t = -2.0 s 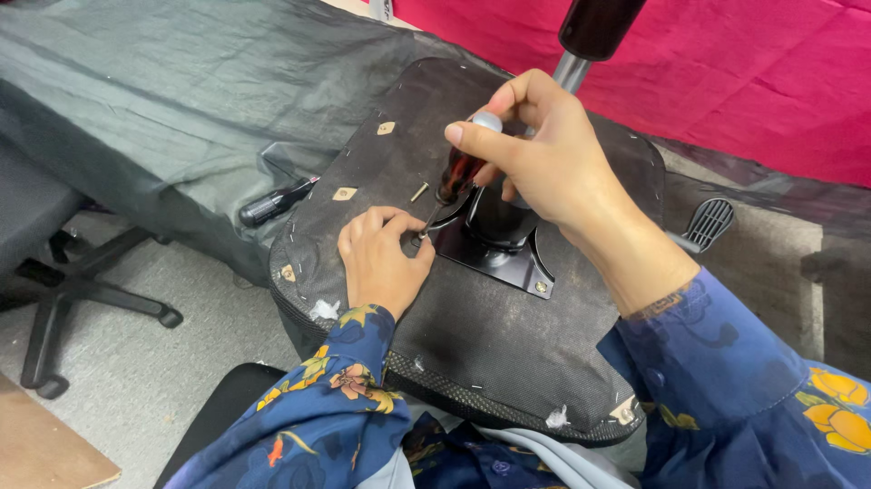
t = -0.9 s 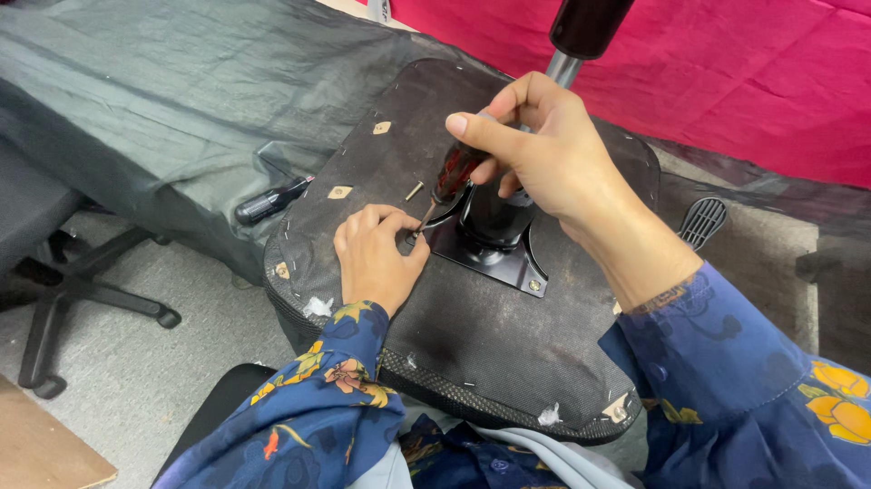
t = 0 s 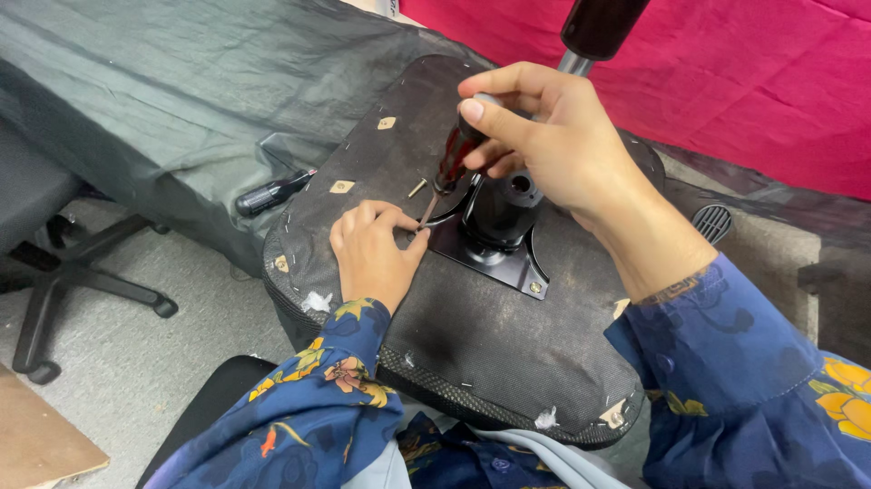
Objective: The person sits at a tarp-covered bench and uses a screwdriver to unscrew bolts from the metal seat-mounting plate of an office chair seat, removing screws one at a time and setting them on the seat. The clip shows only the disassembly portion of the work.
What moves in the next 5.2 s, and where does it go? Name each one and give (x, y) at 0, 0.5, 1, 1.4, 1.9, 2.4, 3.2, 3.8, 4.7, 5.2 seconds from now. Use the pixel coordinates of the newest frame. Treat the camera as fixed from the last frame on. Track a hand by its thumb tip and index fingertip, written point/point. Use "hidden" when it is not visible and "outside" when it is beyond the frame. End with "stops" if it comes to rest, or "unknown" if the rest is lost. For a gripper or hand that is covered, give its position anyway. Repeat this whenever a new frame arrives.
screwdriver with dark red handle and silver cap: (455, 158) (454, 155) (456, 157) (457, 163) (461, 163) (460, 165) (456, 158) (449, 168) (454, 164) (450, 176)
right hand: (471, 106)/(466, 93) (482, 98)/(468, 79) (484, 97)/(468, 83) (482, 101)/(472, 91) (484, 98)/(483, 88) (473, 111)/(482, 97) (475, 103)/(467, 89) (456, 138)/(462, 109) (454, 121)/(472, 112) (444, 141)/(469, 127)

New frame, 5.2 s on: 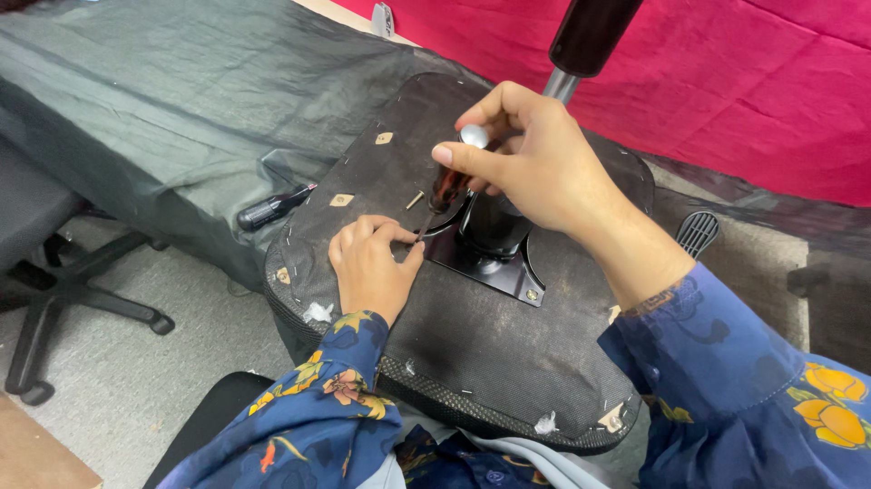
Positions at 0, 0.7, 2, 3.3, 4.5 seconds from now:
screwdriver with dark red handle and silver cap: (448, 183) (485, 211) (368, 234) (307, 193) (284, 181)
silver screw: (416, 240) (387, 262) hidden hidden hidden
left hand: (420, 247)/(411, 242) (404, 268)/(391, 259) (279, 263)/(278, 260) (299, 270)/(287, 271) (296, 272)/(280, 255)
right hand: (442, 150)/(465, 136) (488, 197)/(489, 188) (382, 213)/(384, 205) (290, 145)/(299, 142) (264, 117)/(252, 94)

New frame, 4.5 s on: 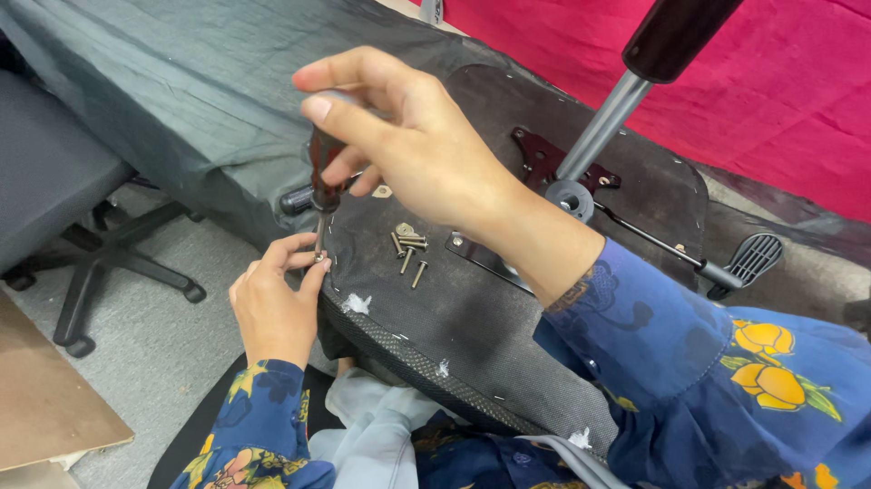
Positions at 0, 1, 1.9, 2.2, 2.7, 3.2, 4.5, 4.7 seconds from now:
screwdriver with dark red handle and silver cap: (325, 174) (326, 182) (324, 177) (319, 181) (320, 186) (329, 184) (304, 199) (313, 187)
left hand: (325, 260)/(310, 242) (328, 263)/(319, 235) (329, 266)/(309, 243) (330, 261)/(313, 261) (332, 261)/(313, 254) (331, 264)/(316, 256) stops
right hand: (313, 108)/(301, 81) (293, 113)/(334, 96) (304, 123)/(309, 99) (297, 136)/(291, 106) (298, 143)/(294, 114) (294, 137)/(293, 101) (275, 179)/(286, 130) (257, 143)/(275, 100)

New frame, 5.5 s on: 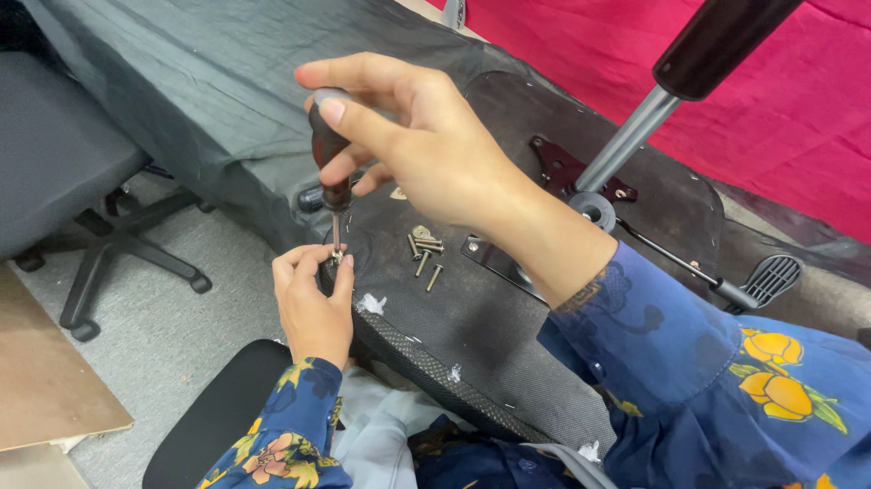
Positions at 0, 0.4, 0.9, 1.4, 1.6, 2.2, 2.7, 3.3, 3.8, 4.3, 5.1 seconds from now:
screwdriver with dark red handle and silver cap: (333, 173) (337, 174) (341, 181) (346, 193) (341, 180) (340, 177) (342, 179) (336, 182) (343, 180) (339, 183) (351, 195)
right hand: (324, 103)/(303, 79) (329, 115)/(304, 91) (311, 132)/(310, 100) (311, 143)/(348, 115) (329, 119)/(305, 109) (330, 125)/(315, 85) (332, 115)/(308, 92) (319, 131)/(313, 99) (336, 120)/(317, 92) (333, 118)/(304, 82) (329, 154)/(366, 129)

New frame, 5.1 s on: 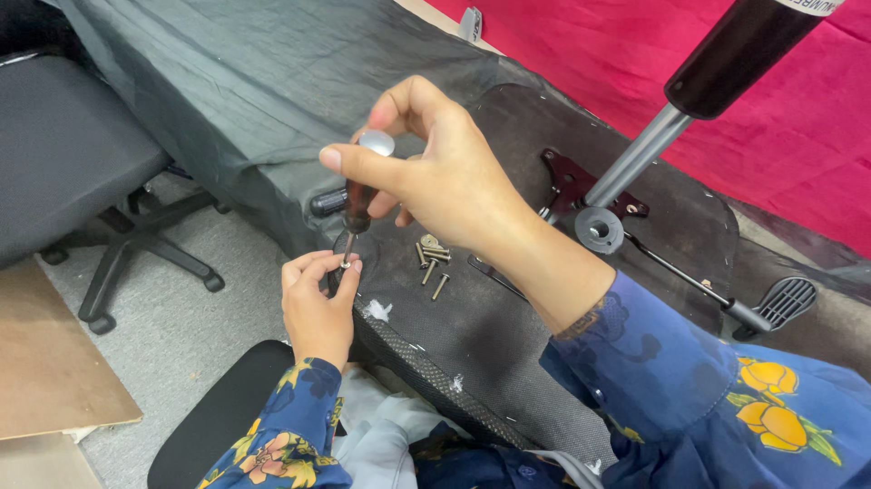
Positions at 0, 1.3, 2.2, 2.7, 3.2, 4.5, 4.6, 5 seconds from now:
right hand: (341, 159)/(377, 135) (349, 120)/(321, 97) (347, 143)/(330, 123) (341, 146)/(338, 129) (334, 152)/(344, 125) (351, 125)/(334, 118) (344, 146)/(360, 131) (374, 137)/(344, 116)

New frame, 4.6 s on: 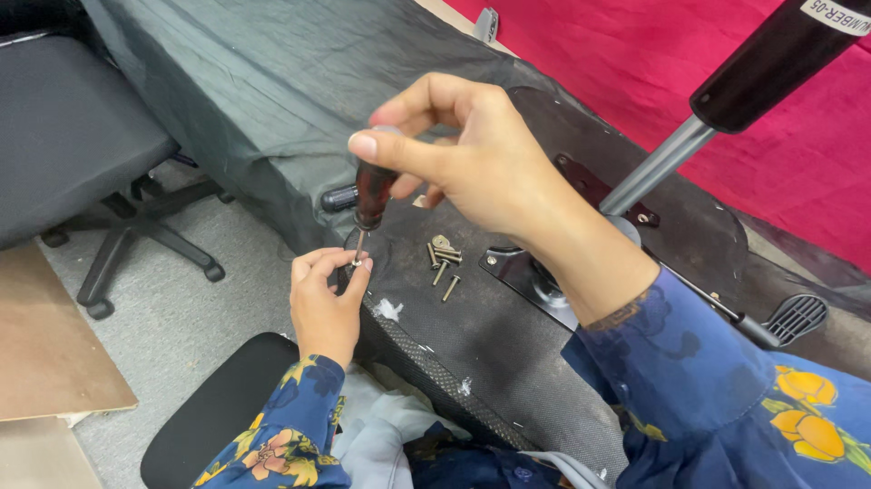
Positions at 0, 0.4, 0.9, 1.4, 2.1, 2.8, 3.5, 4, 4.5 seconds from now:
screwdriver with dark red handle and silver cap: (373, 192) (373, 190) (378, 191) (381, 188) (373, 186) (375, 193) (400, 204) (385, 193) (381, 190)
right hand: (363, 143)/(378, 128) (394, 135)/(363, 112) (395, 136)/(371, 120) (375, 133)/(354, 111) (379, 127)/(357, 118) (367, 152)/(391, 138) (385, 154)/(428, 144) (385, 141)/(407, 137) (389, 135)/(372, 112)

